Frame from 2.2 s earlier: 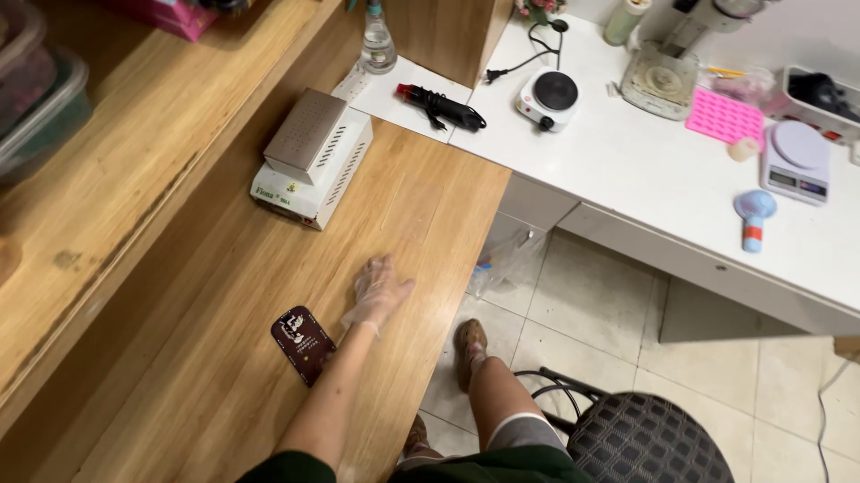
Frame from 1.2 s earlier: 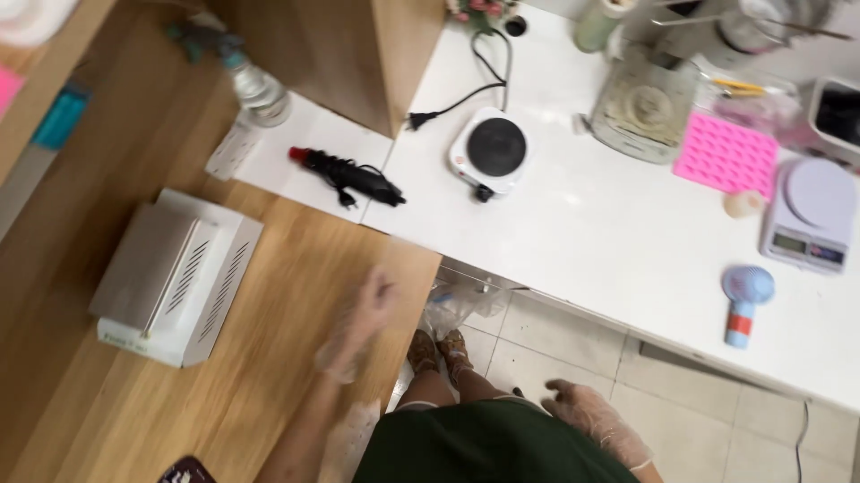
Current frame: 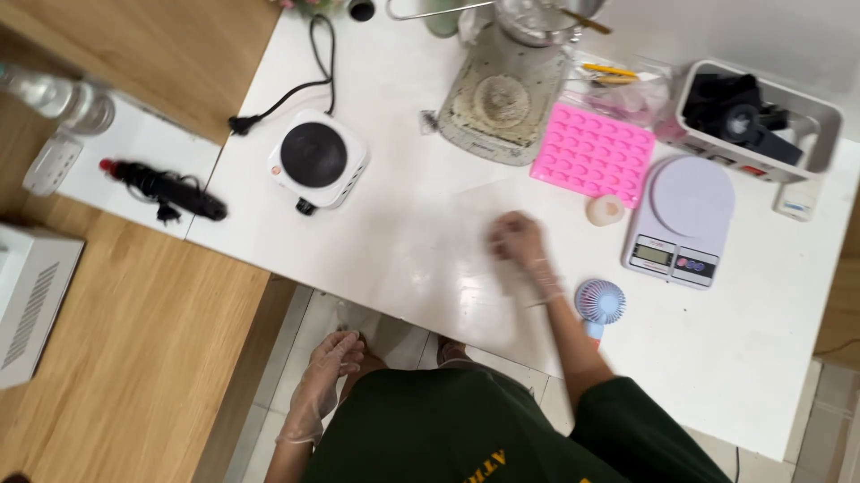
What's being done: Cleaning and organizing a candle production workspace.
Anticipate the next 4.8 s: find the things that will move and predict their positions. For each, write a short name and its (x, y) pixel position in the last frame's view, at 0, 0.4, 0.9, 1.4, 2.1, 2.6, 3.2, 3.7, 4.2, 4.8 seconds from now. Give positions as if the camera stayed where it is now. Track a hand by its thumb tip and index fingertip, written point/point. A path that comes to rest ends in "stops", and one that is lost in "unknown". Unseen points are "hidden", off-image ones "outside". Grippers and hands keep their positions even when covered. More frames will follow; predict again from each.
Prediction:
clear plastic scraper sheet: (486, 225) (439, 233) (438, 226) outside outside (789, 275) (727, 367) (767, 354) (816, 291) (857, 240)
blue handheld fan: (598, 310) (598, 310) (598, 310) (598, 310) (612, 297) (535, 223) (623, 108) (784, 110) (802, 91) (802, 91)
lavender digital kitchen scale: (683, 220) (683, 220) (683, 220) (683, 220) (683, 220) (683, 220) (683, 220) (683, 220) (675, 212) (658, 248)
left hand: (352, 335)/(359, 336) (344, 335)/(350, 335) (336, 334)/(344, 334) (582, 318)/(562, 309) (650, 332)/(624, 315) (562, 253)/(543, 250) (611, 142)/(597, 118) (811, 129)/(795, 150) (717, 193)/(663, 163) (719, 237)/(649, 223)
right hand: (499, 224)/(498, 227) (468, 223)/(467, 227) (462, 218)/(461, 223) outside outside (813, 282)/(805, 277) (740, 378)/(732, 373) (782, 369)/(775, 364) (836, 299)/(814, 297) outside

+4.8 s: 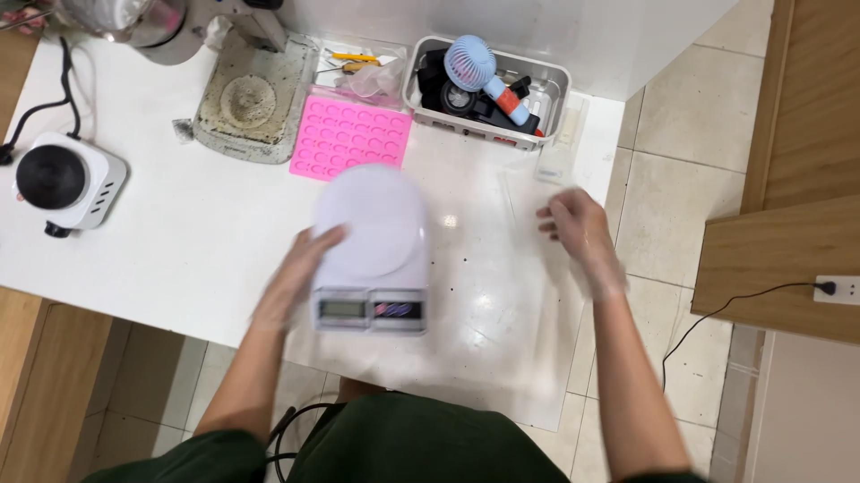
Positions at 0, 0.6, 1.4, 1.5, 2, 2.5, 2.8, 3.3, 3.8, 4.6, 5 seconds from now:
clear plastic scraper sheet: (535, 215) (451, 159) (447, 172) (448, 142) (423, 226) (436, 192) (427, 252) (425, 263) (443, 230) (473, 292) (574, 336)
lavender digital kitchen scale: (372, 248) (195, 372) (183, 375) (183, 379) (195, 373) (212, 370) (228, 363) (237, 361) (237, 357) (361, 262) (465, 185)
left hand: (352, 236)/(332, 226) (131, 369)/(159, 354) (113, 378)/(152, 355) (115, 382)/(154, 359) (128, 376)/(168, 351) (149, 371)/(188, 344) (166, 366)/(201, 338) (180, 362)/(215, 333) (178, 362)/(212, 325) (310, 235)/(315, 233) (441, 166)/(441, 166)
right hand: (549, 197)/(545, 202) (459, 171)/(460, 166) (431, 175)/(433, 164) (441, 155)/(441, 142) (441, 222)/(429, 204) (454, 204)/(435, 182) (451, 248)/(428, 231) (441, 257)/(434, 239) (454, 235)/(449, 217) (491, 284)/(487, 278) (575, 335)/(579, 324)

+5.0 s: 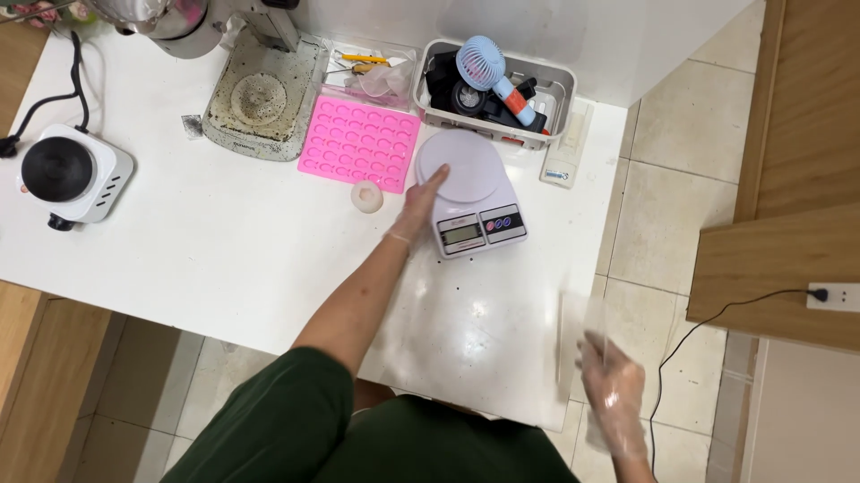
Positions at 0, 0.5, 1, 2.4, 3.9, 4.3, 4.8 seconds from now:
clear plastic scraper sheet: (582, 342) (575, 330) (445, 276) (317, 195) (502, 311) (352, 289) (537, 351)
lavender digital kitchen scale: (470, 190) (470, 174) (485, 166) stops
small round translucent silicone mold: (367, 196) (367, 196) (364, 192) (192, 321) (372, 150) stops
left hand: (447, 171)/(445, 172) (442, 178)/(440, 189) (363, 207)/(347, 163) (168, 336)/(145, 306) (282, 219)/(255, 178) (176, 329)/(174, 313) (210, 351)/(222, 349)
right hand: (583, 341)/(587, 330) (579, 340)/(580, 332) (464, 293)/(453, 264) (335, 207)/(325, 188) (488, 311)/(502, 290) (366, 304)/(367, 274) (525, 352)/(539, 352)

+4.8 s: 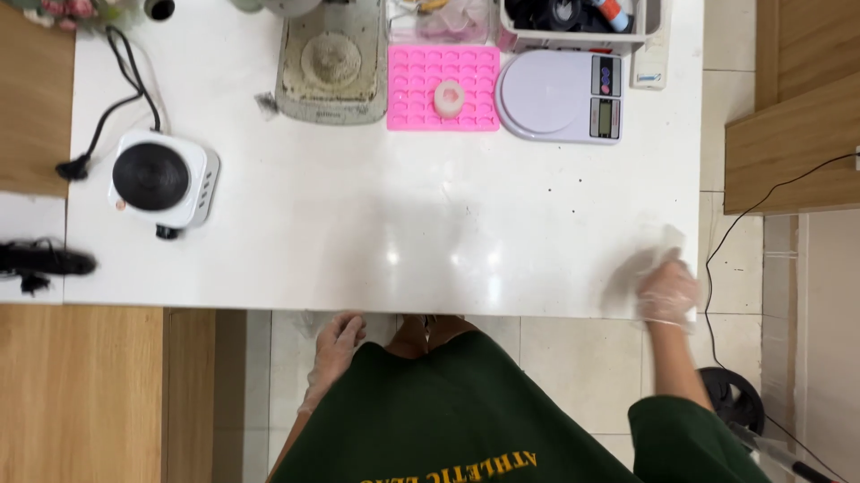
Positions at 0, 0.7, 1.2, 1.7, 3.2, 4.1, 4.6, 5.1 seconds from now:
clear plastic scraper sheet: (658, 262) (489, 232) (360, 250) (165, 75) (80, 107) (92, 113) (71, 85) (166, 226)
white electric hot plate: (160, 180) (160, 180) (160, 180) (160, 180) (155, 213) (141, 227) (140, 324) outside
left hand: (355, 322)/(359, 320) (257, 339)/(266, 334) (115, 280)/(135, 269) (106, 246)/(146, 243) (75, 265)/(117, 249) (80, 284)/(87, 249) (93, 398)/(111, 358) outside
right hand: (648, 265)/(658, 263) (493, 236)/(499, 210) (378, 262)/(371, 228) (189, 85)/(161, 62) (101, 99)/(77, 92) (114, 105)/(93, 98) (87, 75)/(61, 75) (177, 222)/(146, 215)

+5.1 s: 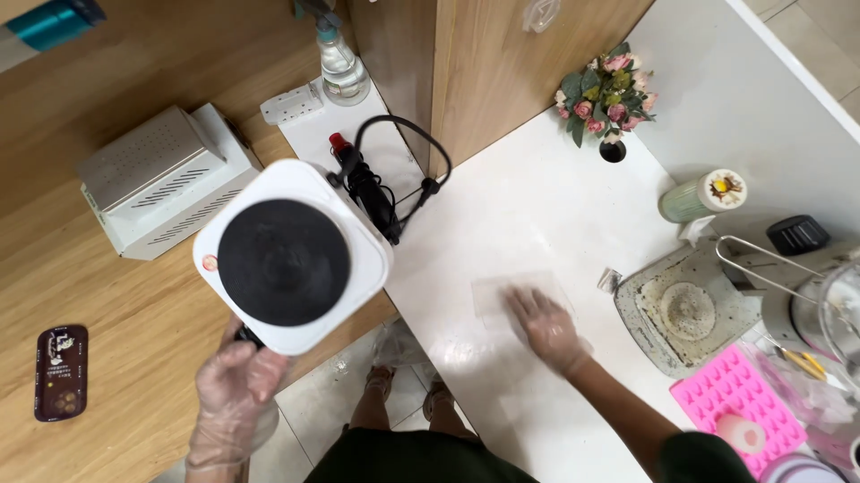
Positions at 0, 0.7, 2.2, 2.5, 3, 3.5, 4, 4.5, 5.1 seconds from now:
clear plastic scraper sheet: (513, 301) (475, 206) (593, 254) (615, 168) (575, 282) (604, 378) (664, 418) (698, 297) (608, 251)
white electric hot plate: (289, 259) (247, 245) (437, 226) (488, 206) (559, 137) (564, 176) (555, 185) stops
left hand: (257, 350)/(280, 293) (202, 341)/(229, 284) (399, 276)/(402, 244) (461, 242)/(465, 225) (527, 172)/(533, 159) (542, 208)/(548, 192) (630, 281)/(611, 254) (606, 272)/(602, 269) (492, 325)/(491, 319)
right hand: (522, 307)/(512, 280) (481, 220)/(468, 202) (625, 261)/(603, 246) (637, 170)/(630, 165) (574, 284)/(577, 274) (591, 399)/(589, 370) (663, 451)/(675, 428) (723, 330)/(718, 299) (621, 255)/(614, 245)

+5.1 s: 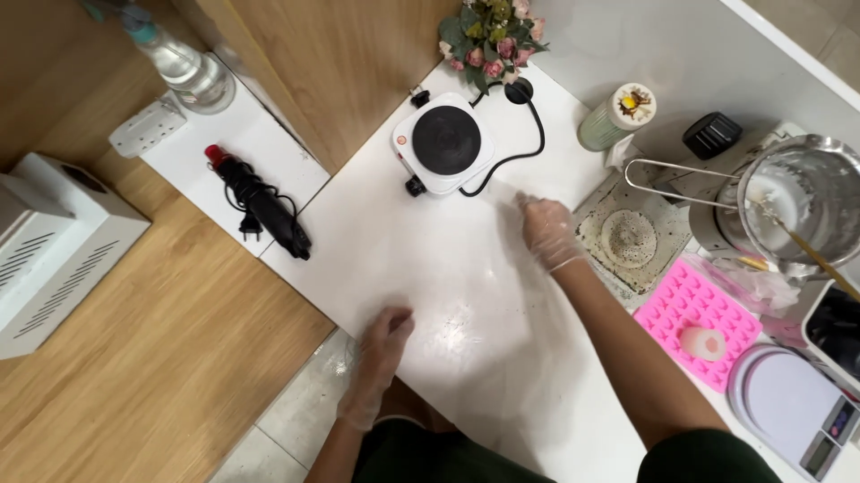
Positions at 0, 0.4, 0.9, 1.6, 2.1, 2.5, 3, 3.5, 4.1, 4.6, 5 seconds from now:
clear plastic scraper sheet: (517, 204) (524, 308) (573, 288) (572, 330) outside outside (548, 380) (596, 348) (456, 293) (451, 343) (489, 393)
left hand: (414, 318)/(415, 311) (373, 341)/(375, 332) (381, 368)/(381, 356) (389, 359)/(388, 347) (425, 362)/(422, 351) (425, 378)/(422, 366) (441, 397)/(439, 382) (366, 398)/(369, 384) (331, 398)/(337, 386) (345, 402)/(352, 401) (404, 409)/(409, 413)
right hand: (530, 206)/(523, 196) (513, 322)/(513, 296) (569, 292)/(568, 286) (589, 350)/(589, 327) outside outside (560, 406)/(575, 385) (611, 372)/(609, 371) (474, 300)/(459, 280) (436, 363)/(429, 331) (506, 408)/(477, 380)

